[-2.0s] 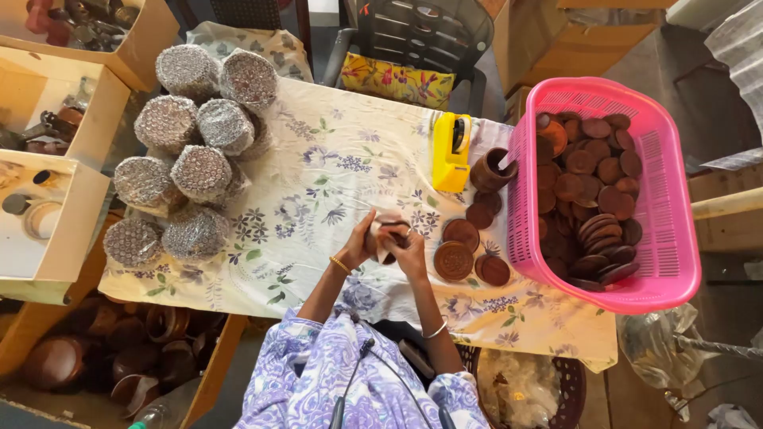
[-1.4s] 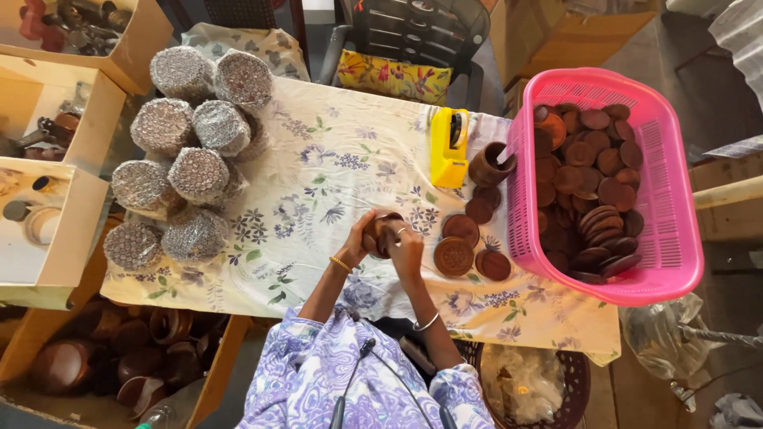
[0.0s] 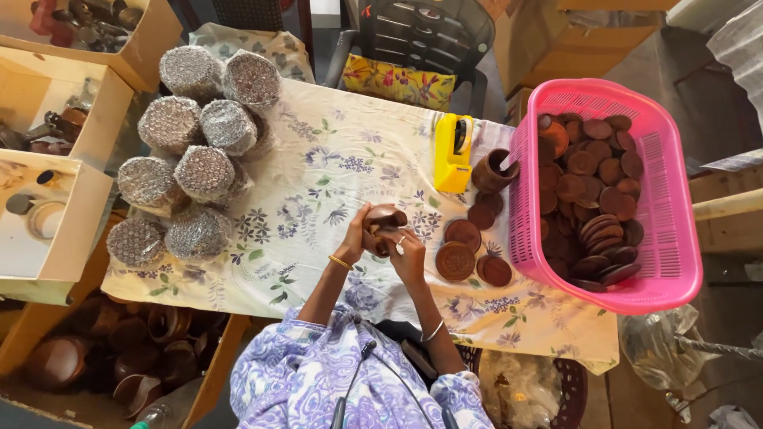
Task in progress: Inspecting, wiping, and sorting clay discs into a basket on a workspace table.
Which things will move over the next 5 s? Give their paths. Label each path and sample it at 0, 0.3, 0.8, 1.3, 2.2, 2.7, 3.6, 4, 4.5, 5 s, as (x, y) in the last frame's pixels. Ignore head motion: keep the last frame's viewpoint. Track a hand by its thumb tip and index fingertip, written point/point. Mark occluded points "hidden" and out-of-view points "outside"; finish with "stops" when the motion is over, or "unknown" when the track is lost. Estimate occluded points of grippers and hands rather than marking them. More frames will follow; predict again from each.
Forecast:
small white wiping cloth: (393, 242) (393, 242) (405, 234) (401, 219) (398, 230) (389, 248) (391, 236) stops
left hand: (367, 202)/(390, 207) (371, 205)/(394, 210) (379, 210)/(398, 219) (388, 212)/(403, 218) (366, 205)/(395, 211) (379, 214)/(390, 228) (387, 216)/(395, 208) (386, 216)/(399, 213) (384, 212)/(406, 225) (387, 216)/(404, 222)
right hand: (387, 237)/(381, 231) (384, 237)/(380, 231) (399, 234)/(401, 225) (408, 233)/(407, 222) (407, 225)/(414, 219) (389, 253)/(385, 247) (397, 239)/(396, 230) (402, 234)/(410, 228) (386, 251)/(391, 245) (388, 242)/(393, 238)

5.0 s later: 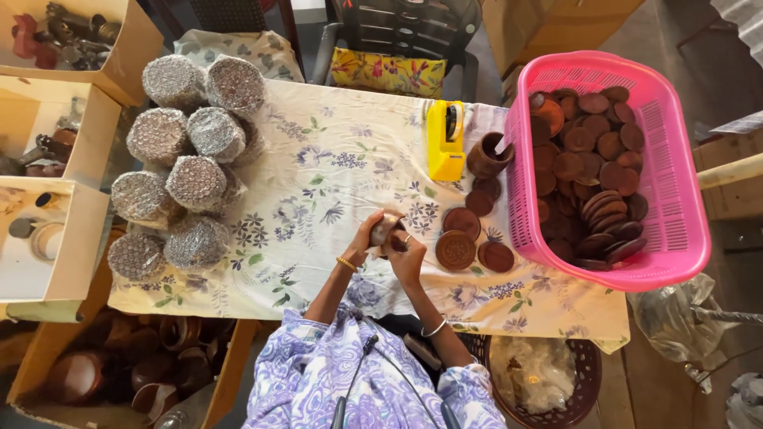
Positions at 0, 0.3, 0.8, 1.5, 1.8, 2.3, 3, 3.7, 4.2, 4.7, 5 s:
brown clay cup-shaped holder: (386, 235) (386, 239) (366, 216) (370, 234) (369, 221) (375, 233) (370, 224) (373, 220) (381, 232) (381, 228) (387, 236)
small white wiping cloth: (383, 230) (384, 231) (413, 223) (377, 215) (369, 248) (382, 237) (371, 248) (380, 230) (401, 237) (400, 223) (399, 214)
left hand: (380, 211)/(398, 216) (382, 213)/(399, 219) (339, 195)/(369, 194) (368, 207)/(385, 210) (368, 207)/(369, 202) (375, 212)/(380, 212) (370, 209)/(372, 206) (358, 203)/(364, 201) (375, 213)/(377, 212) (375, 213)/(381, 220) (383, 221)/(383, 232)
right hand: (384, 237)/(388, 233) (398, 234)/(400, 225) (419, 233)/(428, 228) (385, 244)/(374, 235) (365, 254)/(366, 241) (386, 245)/(377, 237) (380, 251)/(370, 241) (374, 248)/(370, 230) (401, 238)/(396, 238) (395, 239)/(409, 215) (403, 223)/(400, 203)

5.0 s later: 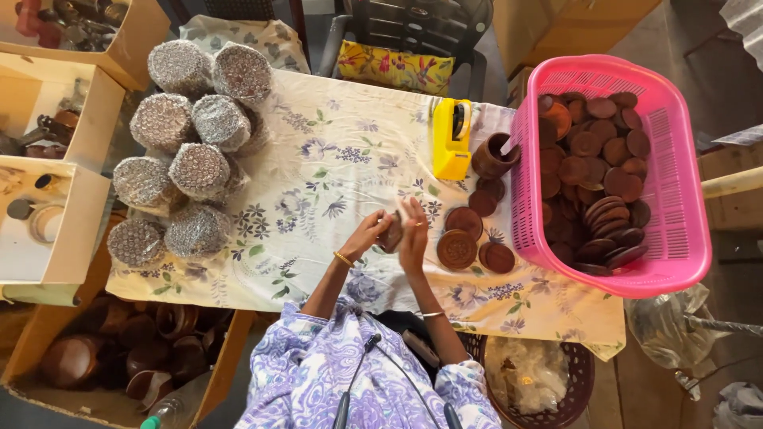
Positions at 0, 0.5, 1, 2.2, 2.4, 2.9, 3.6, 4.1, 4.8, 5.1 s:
brown clay cup-shaped holder: (390, 231) (396, 213) (410, 225) (371, 186) stops
small white wiping cloth: (404, 211) (392, 214) hidden (379, 234) (389, 241) (371, 256) (497, 218) (495, 222) (492, 226) (491, 227)
small dark clay disc: (491, 188) (491, 188) (491, 188) (491, 188) (491, 188) (491, 188) (491, 188) (491, 188) (491, 188) (468, 187)
left hand: (387, 216)/(387, 228) (378, 208)/(385, 209) (416, 241)/(410, 236) (404, 405)/(495, 418) (370, 391)/(465, 423) (286, 365)/outside (456, 378)/(485, 358) (508, 373)/(531, 335) (443, 310)/(453, 267) (410, 294)/(422, 245)
right hand: (409, 220)/(406, 200) (385, 233)/(403, 206) (413, 228)/(393, 219) (382, 230)/(377, 230) (395, 236)/(394, 236) (379, 250)/(382, 259) (481, 242)/(492, 226) (460, 206)/(486, 194) (449, 211)/(463, 205) (454, 191)/(482, 184)

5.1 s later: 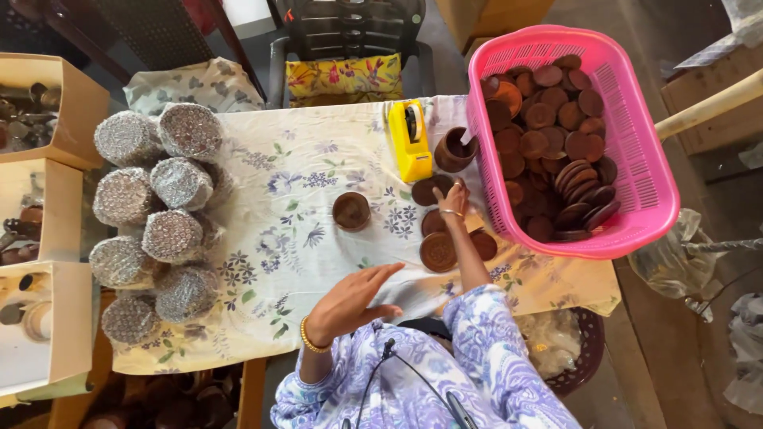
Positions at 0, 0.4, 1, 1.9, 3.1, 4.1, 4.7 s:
brown clay disc: (426, 192) (417, 197) (357, 214) (354, 224) (483, 247) (484, 232) (484, 232)
small dark clay disc: (441, 185) (430, 195) (375, 216) hidden (458, 187) stops
left hand: (401, 315)/(402, 263) (374, 275)/(366, 232) (353, 214)/(357, 217) (347, 223)/(349, 224) (362, 228)/(361, 226) (390, 214)/(390, 205) (407, 226)/(406, 216)
right hand: (431, 187)/(457, 174) (415, 203)/(433, 195) (375, 227)/(386, 221) (377, 222)/(372, 226) (468, 249)/(504, 246) (581, 203)/(584, 188) (561, 181)/(572, 178)

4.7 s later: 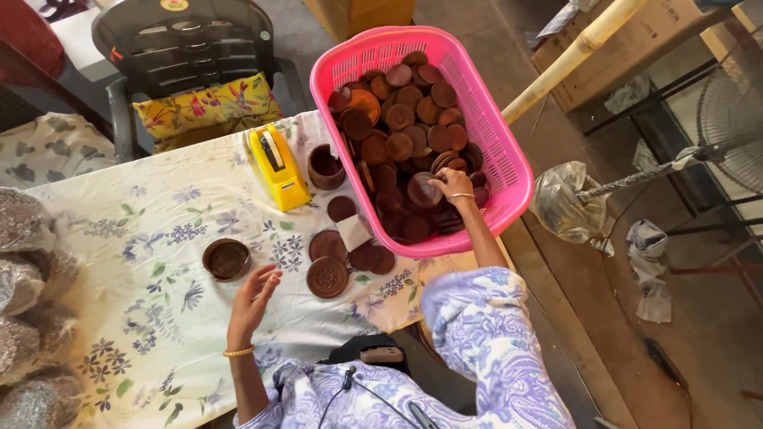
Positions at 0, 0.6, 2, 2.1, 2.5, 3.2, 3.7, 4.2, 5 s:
left hand: (274, 279)/(275, 266) (278, 276)/(277, 265) (270, 277)/(269, 266) (267, 278)/(265, 267) (272, 274)/(269, 264) (261, 272)/(259, 262) (264, 272)/(261, 262) (263, 274)/(261, 263) (269, 275)/(267, 265)
right hand: (427, 182)/(437, 176) (427, 188)/(429, 184) (409, 146)/(423, 124) (390, 145)/(403, 115) (399, 175)/(398, 152) (386, 134)/(404, 123) (387, 125)/(392, 122) (373, 184)/(377, 163) (388, 154)/(410, 141)

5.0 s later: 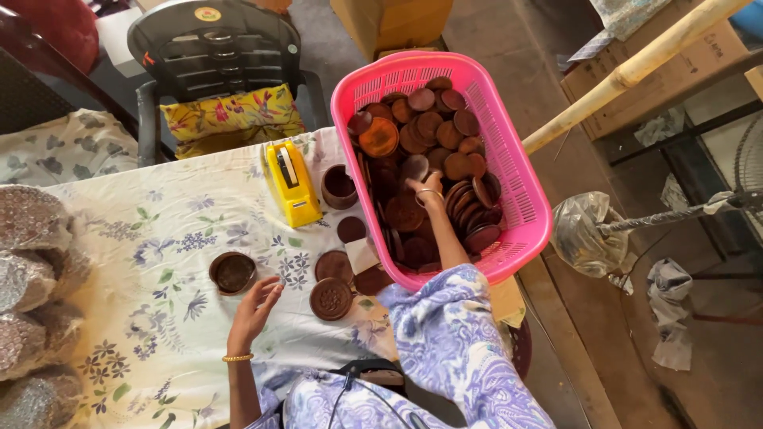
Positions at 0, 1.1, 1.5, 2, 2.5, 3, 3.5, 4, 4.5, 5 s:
reddish-brown clay disc: hidden hidden hidden hidden hidden (300, 242) (248, 286) (242, 268) (231, 270) (231, 270)
reddish-brown clay disc: hidden hidden hidden hidden (417, 160) (308, 249) (283, 286) (291, 284) (289, 276) (326, 248)
left hand: (278, 290)/(277, 278) (282, 289)/(280, 277) (285, 288)/(284, 277) (279, 288)/(278, 278) (279, 287)/(277, 277) (270, 281)/(294, 270) (242, 286)/(242, 285) (244, 272)/(232, 264) (218, 283)/(210, 278) (257, 289)/(240, 268)
right hand: (408, 176)/(431, 165) (438, 190)/(469, 160) (410, 201)/(414, 167) (430, 169)/(451, 160) (417, 165)/(434, 160) (322, 263)/(311, 257) (289, 280)/(292, 271) (300, 279)/(302, 273) (297, 273)/(301, 266) (338, 252)/(341, 242)

